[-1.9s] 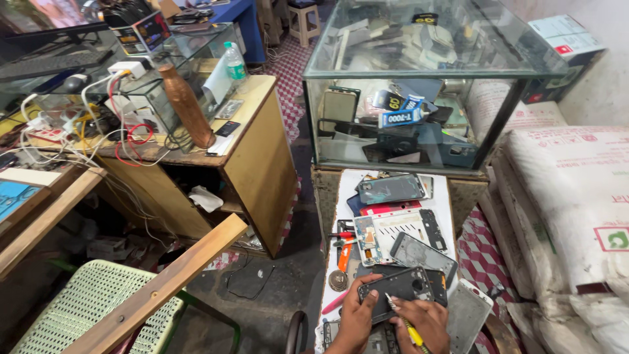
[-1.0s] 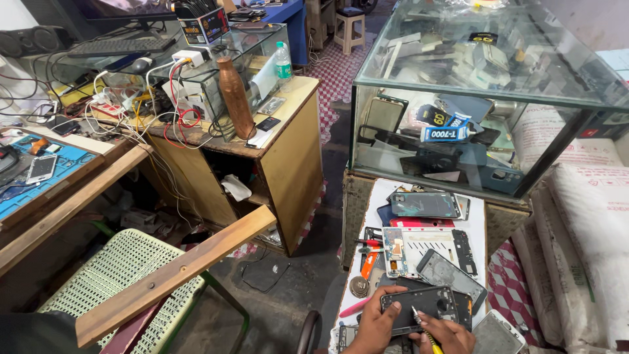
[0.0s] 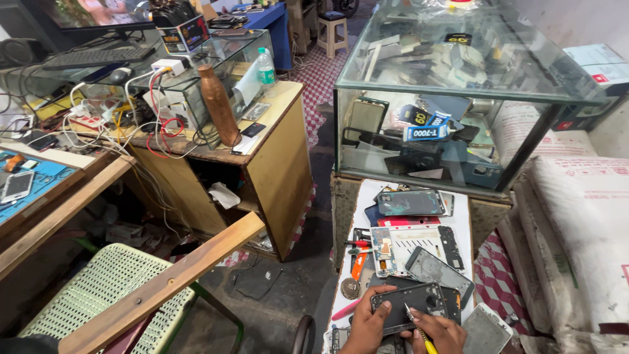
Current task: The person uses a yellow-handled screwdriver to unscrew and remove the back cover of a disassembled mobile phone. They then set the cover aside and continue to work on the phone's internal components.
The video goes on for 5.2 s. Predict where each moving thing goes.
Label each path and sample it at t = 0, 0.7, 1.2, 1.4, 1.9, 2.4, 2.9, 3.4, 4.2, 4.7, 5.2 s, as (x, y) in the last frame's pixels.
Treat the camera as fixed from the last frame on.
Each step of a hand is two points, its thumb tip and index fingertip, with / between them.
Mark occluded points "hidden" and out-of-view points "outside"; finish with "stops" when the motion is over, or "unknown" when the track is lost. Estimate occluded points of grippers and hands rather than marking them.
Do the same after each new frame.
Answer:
yellow-handled screwdriver: (428, 342) (427, 344) (431, 347) (429, 349) (432, 347) (430, 347) (425, 349) (430, 350) outside (477, 352) (461, 346)
white-edged grey phone screen panel: (485, 331) (485, 331) (485, 331) (485, 331) (485, 331) (485, 331) (485, 331) (485, 331) (485, 335) (462, 337) (444, 327)
right hand: (414, 327)/(415, 320) (417, 331)/(414, 321) (419, 332)/(417, 321) (416, 335)/(416, 323) (420, 330)/(420, 319) (418, 331)/(417, 318) (414, 334)/(414, 323) (420, 333)/(423, 323) (498, 344)/(507, 325) (464, 339)/(465, 321) (448, 333)/(446, 316)

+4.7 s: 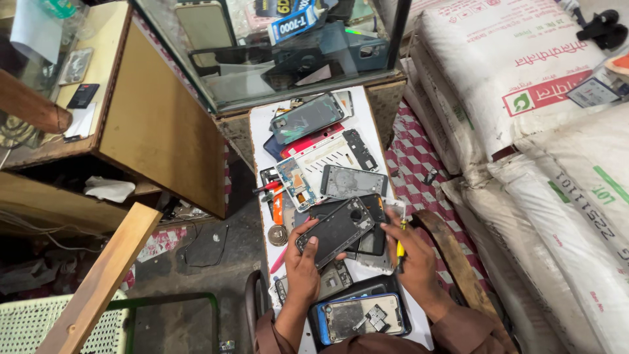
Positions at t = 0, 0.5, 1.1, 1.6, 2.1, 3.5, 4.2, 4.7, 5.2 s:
yellow-handled screwdriver: (401, 246) (386, 249) (395, 248) (385, 256) (404, 254) (406, 274) (378, 272) (364, 261) (361, 266)
black phone back frame with camera hole: (335, 231) (335, 232) (327, 228) (329, 228) (329, 227) (334, 273) (336, 279) stops
white-edged grey phone screen panel: (385, 239) (368, 239) (370, 235) (373, 229) (379, 223) (370, 224) (334, 234) (320, 237) (328, 236)
left hand: (314, 237)/(316, 222) (312, 238)/(315, 224) (305, 236)/(305, 221) (307, 235)/(306, 221) (307, 235)/(307, 222) (305, 275)/(304, 265) (296, 247)/(294, 227) (286, 234)/(295, 217) (302, 240)/(300, 229)
right hand: (388, 238)/(385, 223) (372, 242)/(366, 227) (363, 270)/(383, 228) (356, 268)/(379, 234) (382, 263)/(391, 237) (380, 273)/(389, 255) (352, 279)/(355, 256) (352, 262)/(342, 250) (363, 267)/(345, 251)

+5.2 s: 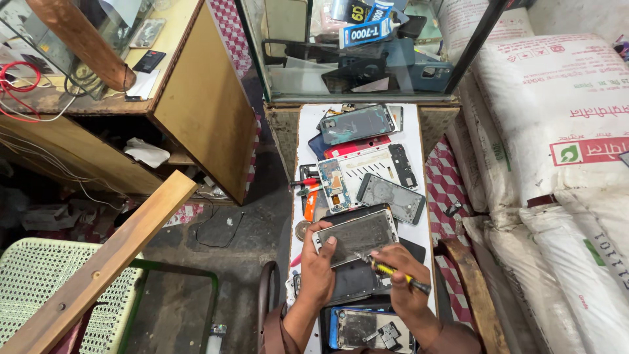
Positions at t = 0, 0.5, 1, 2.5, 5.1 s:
yellow-handled screwdriver: (391, 272) (392, 270) (391, 269) (404, 266) (410, 252)
white-edged grey phone screen panel: (356, 238) (360, 240) (361, 239) (357, 266) (364, 250)
left hand: (332, 236)/(331, 224) (341, 242)/(341, 229) (344, 243)/(342, 230) (338, 259)/(341, 251) outside
right hand: (394, 273)/(376, 254) (372, 256)/(375, 245) (372, 254)/(375, 244) (391, 256)/(388, 245) (396, 240)/(397, 225)

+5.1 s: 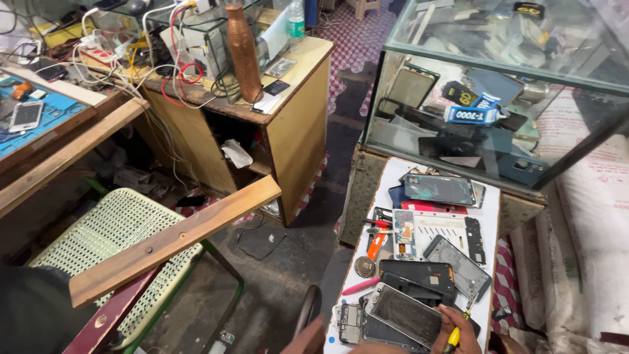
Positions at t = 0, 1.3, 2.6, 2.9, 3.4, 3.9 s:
yellow-handled screwdriver: (455, 334) (488, 344) (447, 336) (452, 336) (455, 333) (457, 334)
white-edged grey phone screen panel: (406, 315) (413, 293) (418, 302) stops
left hand: outside (389, 273)/(395, 268) (401, 286)/(410, 282) stops
right hand: (444, 317)/(448, 302) (497, 334)/(478, 312) (431, 316)/(437, 305) (437, 314)/(441, 305) (440, 311)/(445, 303) (443, 312)/(449, 303)

